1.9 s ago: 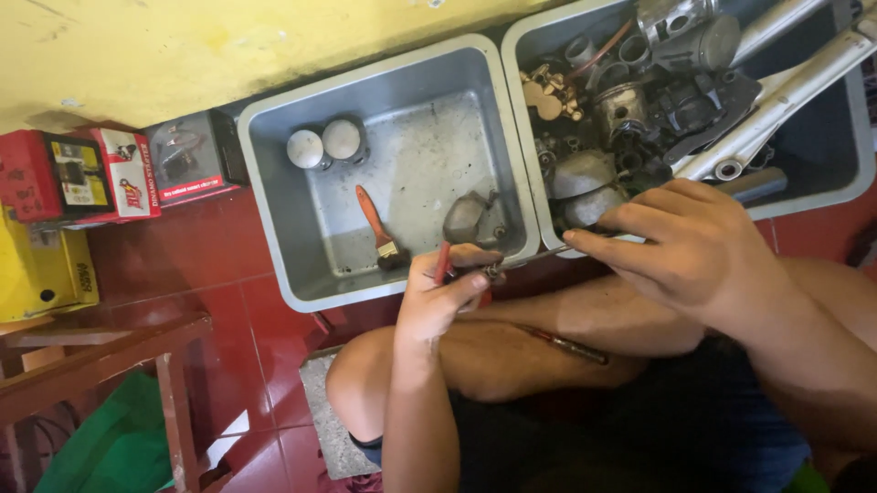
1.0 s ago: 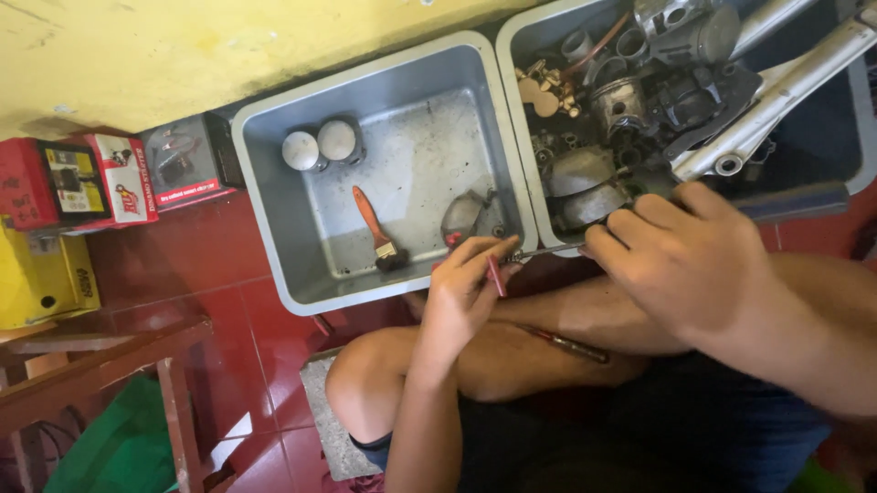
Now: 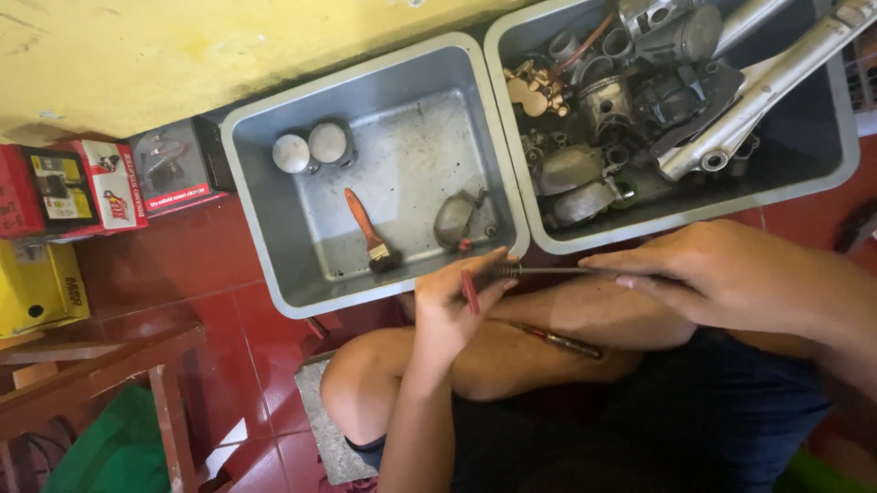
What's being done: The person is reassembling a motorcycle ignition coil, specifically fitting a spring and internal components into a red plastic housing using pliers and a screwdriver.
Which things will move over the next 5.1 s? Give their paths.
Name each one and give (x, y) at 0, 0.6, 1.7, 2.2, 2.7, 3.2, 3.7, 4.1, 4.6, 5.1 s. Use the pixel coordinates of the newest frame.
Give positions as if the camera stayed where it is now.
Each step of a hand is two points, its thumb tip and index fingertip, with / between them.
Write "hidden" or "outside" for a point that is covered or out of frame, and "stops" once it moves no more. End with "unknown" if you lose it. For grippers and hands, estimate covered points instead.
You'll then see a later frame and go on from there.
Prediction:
red clamp tool with T-handle screws: (470, 283) (467, 280) (483, 281) (489, 284) (492, 279) (495, 279) (462, 274) (469, 283) (450, 263) (457, 271)
long black-handled screwdriver: (610, 273) (598, 271) (588, 287) (574, 294) (538, 293) (535, 292) (581, 261) (588, 266) (649, 207) (624, 222)
small metal coil spring: (504, 271) (503, 277) (485, 276) (487, 280) (489, 271) (488, 268) (484, 277) (493, 280) (501, 251) (502, 240)
left hand: (512, 290)/(503, 250) (513, 289)/(506, 269) (490, 295)/(485, 276) (497, 301)/(489, 280) (500, 291)/(492, 268) (491, 286)/(490, 263) (511, 295)/(500, 258) (519, 296)/(511, 271) (494, 276)/(487, 241) (502, 267)/(469, 290)
right hand: (641, 292)/(595, 268) (659, 290)/(597, 262) (613, 311)/(554, 284) (597, 314)/(548, 292) (575, 340)/(551, 282) (576, 332)/(548, 273) (595, 273)/(551, 255) (605, 285)/(549, 261) (602, 222)/(564, 204) (569, 220)/(586, 222)

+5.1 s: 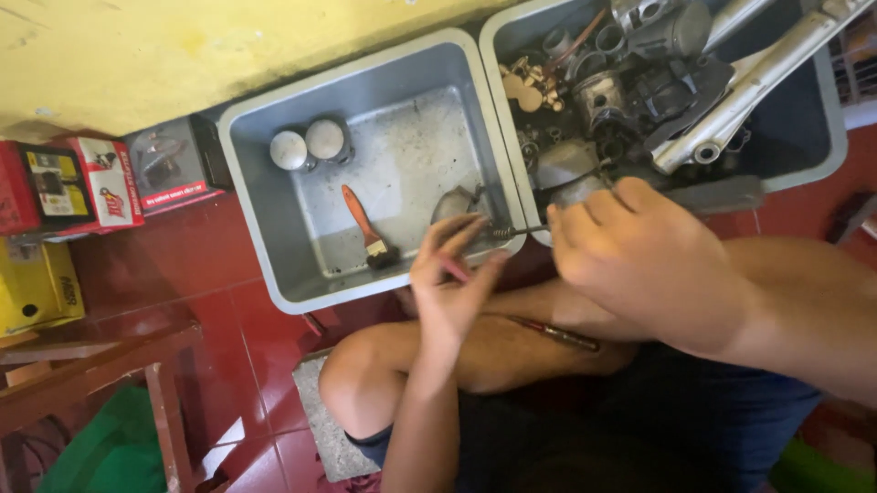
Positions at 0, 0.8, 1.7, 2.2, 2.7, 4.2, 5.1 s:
red clamp tool with T-handle screws: (456, 266) (417, 262) (443, 258) (476, 267) (497, 279) (434, 263) (458, 268)
long black-handled screwdriver: (623, 212) (366, 198) (454, 178) (485, 187) (499, 198) (450, 234) (427, 229)
small metal coil spring: (502, 233) (473, 260) (462, 295) (484, 304) (495, 312) (480, 341) (462, 336)
slim red and metal pen-like tool: (560, 334) hidden (544, 252) (531, 253) (545, 243) (507, 306) (560, 258)
left hand: (502, 261)/(469, 285) (426, 233)/(437, 223) (456, 243)/(457, 232) (478, 249)/(486, 249) (489, 245)/(503, 248) (441, 231)/(469, 231) (424, 232)/(448, 270)
right hand: (569, 212)/(586, 213) (557, 320)/(554, 333) (593, 261)/(564, 238) (559, 260)/(540, 237) (556, 259)/(540, 240) (525, 309)/(512, 302) (604, 253)/(579, 246)

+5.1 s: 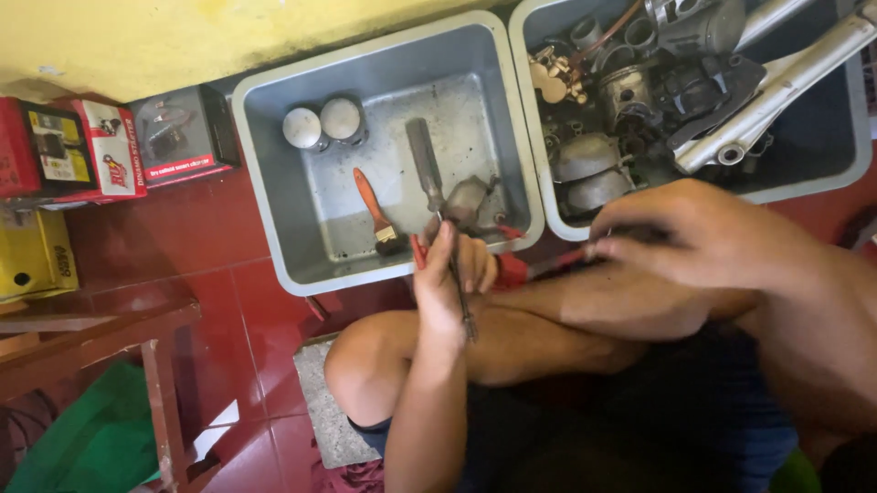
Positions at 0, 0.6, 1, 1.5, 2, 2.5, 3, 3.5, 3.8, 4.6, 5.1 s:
red clamp tool with T-handle screws: (469, 260) (459, 246) (509, 250) (526, 255) (534, 257) (499, 269) (484, 267) (464, 250) (467, 258) (472, 269) (473, 264)
long black-handled screwdriver: (440, 219) (451, 202) (594, 174) (639, 162) (687, 160) (776, 172) (566, 262) (572, 256) (543, 239) (523, 248) (517, 255)
small metal coil spring: (470, 329) (478, 303) hidden hidden hidden (522, 258) (511, 254) (513, 246) (492, 247) (487, 249) (484, 251)
slim red and metal pen-like tool: (575, 255) (571, 328) stops
left hand: (436, 223)/(458, 263) (462, 210)/(461, 208) (550, 254)/(524, 280) (555, 249)/(556, 236) (565, 256)/(568, 245) (550, 264)/(534, 250) (543, 261)/(524, 240) (390, 238)/(424, 218) (414, 246)/(451, 183) (448, 246)/(465, 213) (450, 243)/(495, 212)
right hand: (618, 253)/(593, 245) (534, 252)/(538, 251) (618, 127)/(598, 134) (708, 100)/(689, 94) (793, 83)/(774, 83) (756, 141)/(768, 112) (529, 247)/(536, 260) (528, 242)/(518, 235) (504, 257)/(503, 240) (500, 265)/(500, 256) (500, 269)/(495, 263)

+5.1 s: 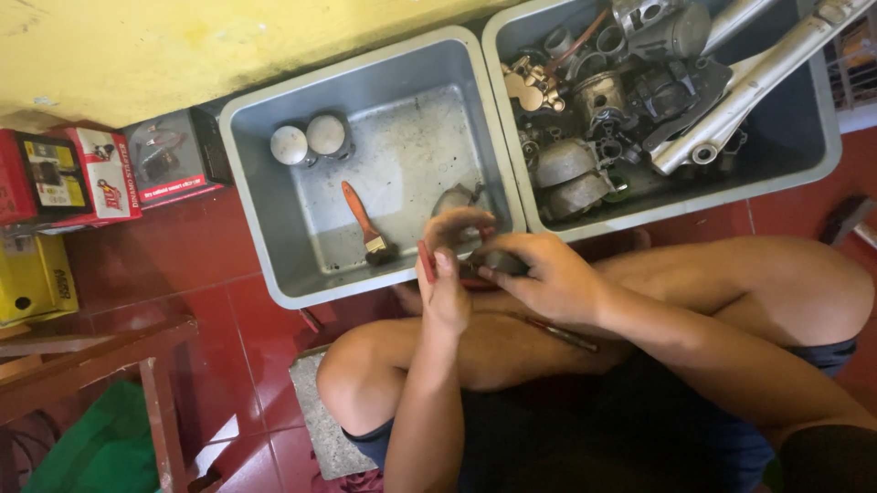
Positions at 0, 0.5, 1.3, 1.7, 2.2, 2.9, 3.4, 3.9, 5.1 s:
red clamp tool with T-handle screws: (460, 274) (460, 267) (460, 263) (460, 263) (463, 263) (462, 262) (465, 263) (465, 262) (482, 221)
long black-handled screwdriver: (506, 263) (500, 267) (504, 262) (501, 264) (505, 259) (508, 259) (501, 264) (499, 269) (539, 233)
left hand: (436, 255)/(481, 222) (408, 247)/(452, 263) (399, 242)/(450, 256) (388, 248)/(443, 255) (398, 244)/(451, 261) (401, 244)/(453, 259) (405, 238)/(454, 256) (410, 245)/(461, 254) (476, 236)/(491, 209)
right hand: (489, 278)/(484, 271) (484, 280)/(472, 263) (493, 274)/(479, 259) (489, 273)/(476, 258) (493, 269)/(480, 256) (495, 270)/(485, 254) (493, 275)/(480, 258) (483, 274)/(476, 256) (493, 245)/(505, 236)

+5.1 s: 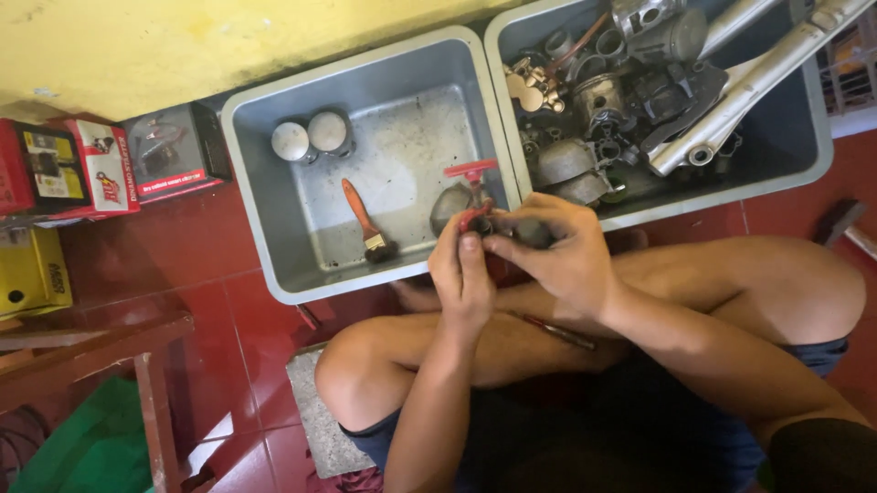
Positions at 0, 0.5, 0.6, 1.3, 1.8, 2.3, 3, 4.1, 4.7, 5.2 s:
red clamp tool with T-handle screws: (476, 222) (470, 227) (467, 227) (401, 231) (406, 229) (476, 234) (491, 232) (494, 215) (498, 212) (501, 211)
long black-handled screwdriver: (532, 233) (511, 220) (508, 220) (462, 184) (435, 178) (417, 171) stops
left hand: (470, 236)/(485, 210) (476, 241)/(480, 217) (468, 246)/(476, 225) (399, 224)/(396, 198) (405, 225)/(404, 198) (497, 265)/(485, 228) (487, 240)/(483, 213) (498, 238)/(486, 221) (494, 235)/(497, 222) (494, 234)/(490, 223)
right hand: (487, 245)/(499, 236) (472, 247)/(492, 220) (473, 251)/(485, 223) (452, 128)/(457, 128) (435, 176)/(446, 146) (487, 225)/(478, 185) (499, 232)/(503, 193) (492, 227)/(512, 203) (527, 182)/(530, 189) (519, 182)/(532, 189)

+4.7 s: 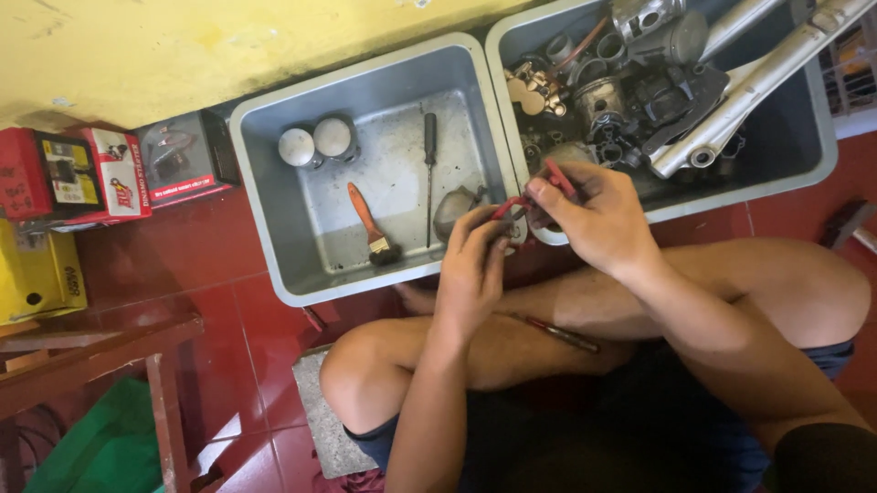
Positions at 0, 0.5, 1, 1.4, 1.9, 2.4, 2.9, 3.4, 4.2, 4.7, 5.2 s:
red clamp tool with T-handle screws: (511, 216) (514, 216) (507, 219) (506, 220) (505, 217) (507, 214) (497, 214) (496, 215) (488, 220) (487, 222) (483, 235)
left hand: (506, 239)/(510, 226) (506, 238)/(503, 228) (509, 240)/(507, 234) (505, 237)/(502, 229) (501, 234)/(500, 226) (499, 229)/(501, 219) (492, 229)/(497, 221) (494, 231)/(493, 219) (502, 230)/(487, 221) (496, 227)/(476, 223) (486, 240)/(480, 227)
right hand: (541, 187)/(543, 193) (533, 186)/(545, 193) (525, 191)/(538, 191) (523, 192)/(534, 195) (523, 191)/(531, 193) (523, 185)/(530, 186) (508, 202)/(524, 198) (521, 196)/(532, 197) (539, 211)/(526, 187) (537, 219)/(530, 199) (531, 232)/(523, 213)

